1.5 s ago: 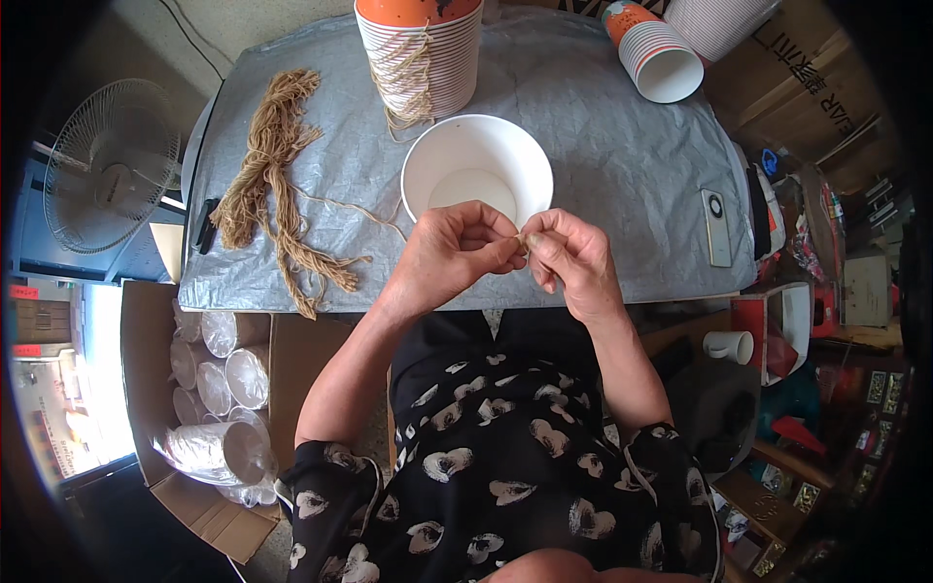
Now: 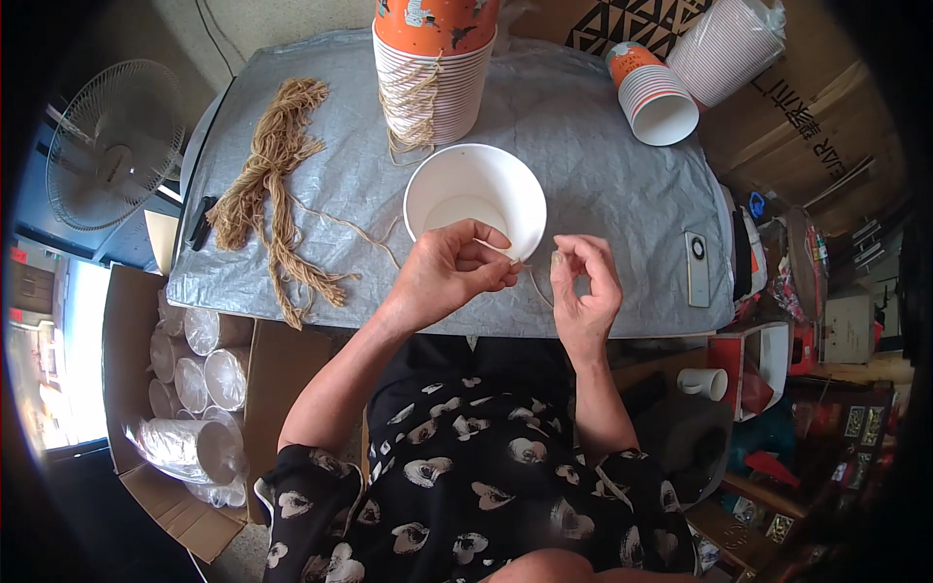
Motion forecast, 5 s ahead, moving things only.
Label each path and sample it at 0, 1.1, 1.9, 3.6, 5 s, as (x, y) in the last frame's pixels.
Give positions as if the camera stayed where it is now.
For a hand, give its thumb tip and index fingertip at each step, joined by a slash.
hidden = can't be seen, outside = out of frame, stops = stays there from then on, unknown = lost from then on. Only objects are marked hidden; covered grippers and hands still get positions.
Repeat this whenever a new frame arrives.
white-lined paper bucket: (474, 204) (479, 204) (473, 198) (450, 179) (462, 190)
single twine strand: (525, 268) (527, 268) (518, 260) (527, 239) (515, 249)
left hand: (505, 266)/(506, 252) (519, 267)/(514, 253) (508, 256)/(504, 246) (512, 240)/(514, 240) (502, 250)/(499, 249)
right hand: (555, 258)/(561, 237) (537, 274)/(538, 265) (527, 260)/(525, 252) (539, 235)/(537, 238) (524, 240)/(516, 247)

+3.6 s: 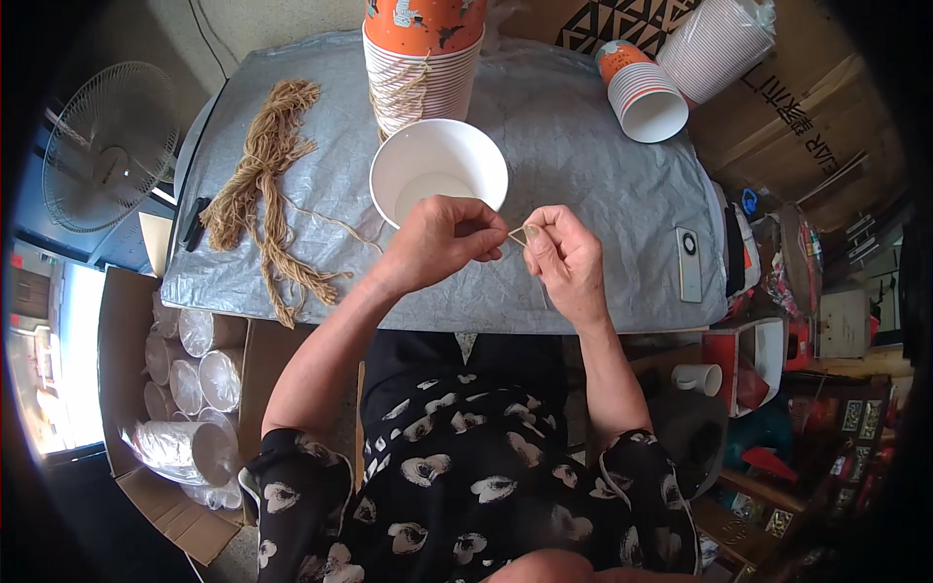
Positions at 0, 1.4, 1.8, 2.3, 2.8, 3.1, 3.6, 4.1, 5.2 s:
single twine strand: (516, 235) (504, 245) (500, 244) (501, 243) (497, 245) (500, 244) (499, 244) (500, 244) (501, 252)
left hand: (501, 236)/(503, 236) (490, 246)/(488, 245) (487, 242)/(490, 248) (491, 243)/(492, 249) (488, 241)/(490, 248) (489, 243)/(491, 247) (490, 247)/(493, 245) (491, 249)/(492, 247) (493, 260)/(496, 258)
right hand: (527, 230)/(525, 234) (513, 235)/(505, 243) (511, 259)/(513, 246) (502, 258)/(504, 245) (500, 260)/(497, 245) (504, 255)/(502, 254) (504, 255)/(504, 251) (503, 259)/(504, 253) (510, 242)/(502, 243)

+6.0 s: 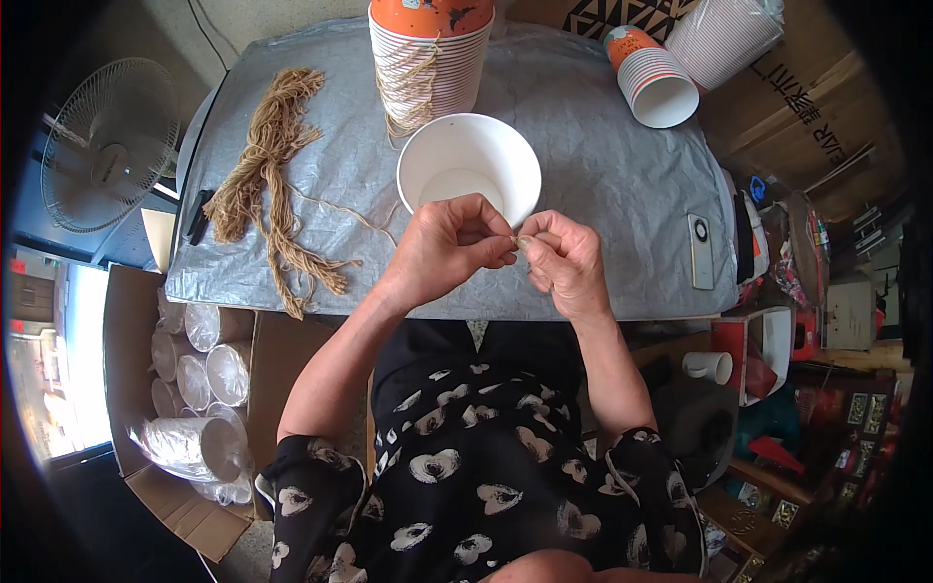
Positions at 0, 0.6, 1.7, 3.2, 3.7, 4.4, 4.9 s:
white-lined paper bucket: (468, 175) (471, 178) (472, 179) (469, 180) (471, 179) (474, 189) (485, 185)
single twine strand: (518, 239) (516, 237) (520, 239) (524, 235) (530, 232) (559, 263) (580, 256)
left hand: (510, 242)/(503, 241) (511, 240)/(502, 243) (514, 246)/(513, 233) (509, 238)/(512, 224) (509, 239)/(513, 229) (521, 264)/(527, 254) (504, 258)/(505, 250)
right hand: (522, 241)/(520, 243) (525, 236)/(521, 238) (536, 235)/(526, 239) (540, 224)/(532, 232) (549, 220)/(543, 228) (584, 268)/(580, 275) (635, 267)/(622, 266)

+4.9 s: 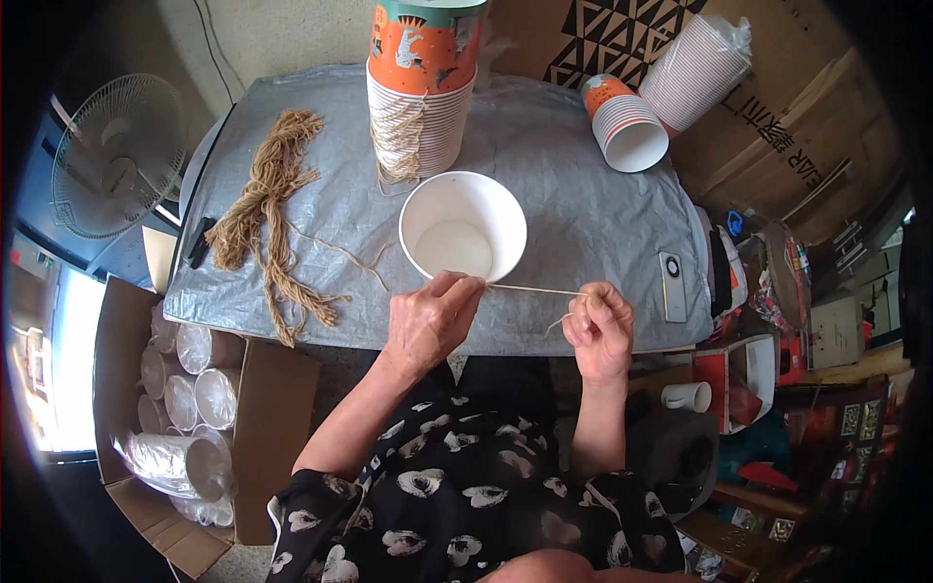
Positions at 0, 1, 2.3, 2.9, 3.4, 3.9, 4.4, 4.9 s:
single twine strand: (547, 291) (551, 290) (499, 311) (499, 312) (482, 303) (453, 326) (496, 306) (502, 217)
left hand: (479, 295)/(479, 287) (459, 348)/(459, 353) (484, 344)/(483, 300) (430, 335)/(437, 336) (412, 332)/(409, 331) (443, 333)/(439, 328) (424, 312)/(420, 299) (479, 305)/(481, 268)
right hand: (597, 298)/(585, 299) (584, 271)/(574, 266) (492, 324)/(486, 322) (548, 294)/(539, 292) (533, 287)/(534, 274) (449, 335)/(451, 313) (505, 307)/(504, 312) (511, 216)/(508, 213)

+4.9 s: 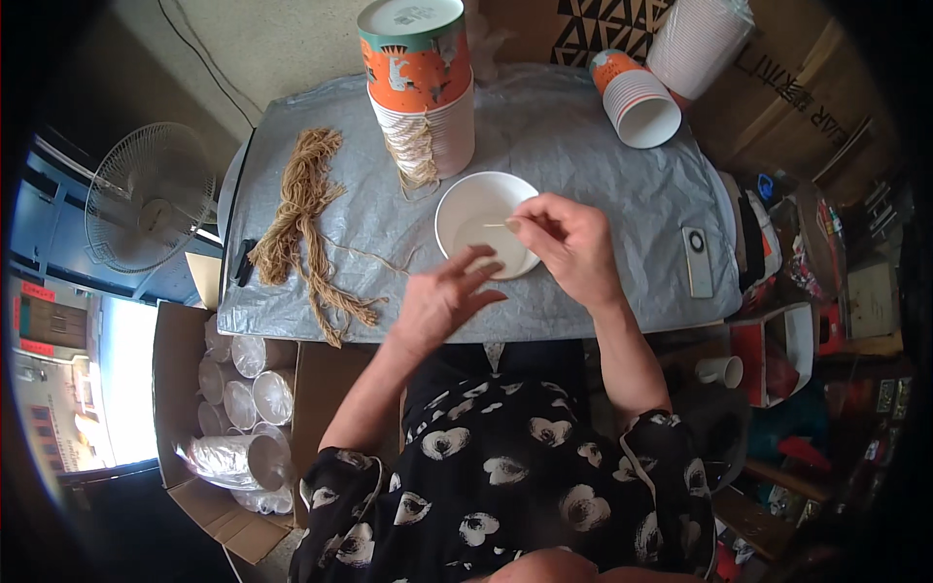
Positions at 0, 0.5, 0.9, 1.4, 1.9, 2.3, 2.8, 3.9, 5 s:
white-lined paper bucket: (488, 224) (475, 249) (459, 268) (462, 268) (471, 251) (458, 235) (462, 233) (470, 233) (477, 229)
single twine strand: (507, 224) (507, 249) (491, 259) (499, 265) (509, 253) (488, 235) (486, 235) (492, 234) (471, 233)
left hand: (500, 300)/(499, 267) (431, 294)/(436, 275) (415, 315)/(423, 301) (417, 317)/(425, 307) (435, 310)/(443, 301) (457, 292)/(467, 285) (466, 296)/(484, 283) (468, 296)/(489, 280) (478, 267)/(485, 272)
right hand: (514, 224)/(513, 220) (473, 278)/(478, 282) (449, 297)/(457, 296) (452, 307)/(457, 305) (458, 298)/(465, 299) (510, 270)/(505, 258) (479, 289)/(482, 292) (500, 289)/(486, 292) (512, 268)/(516, 267)

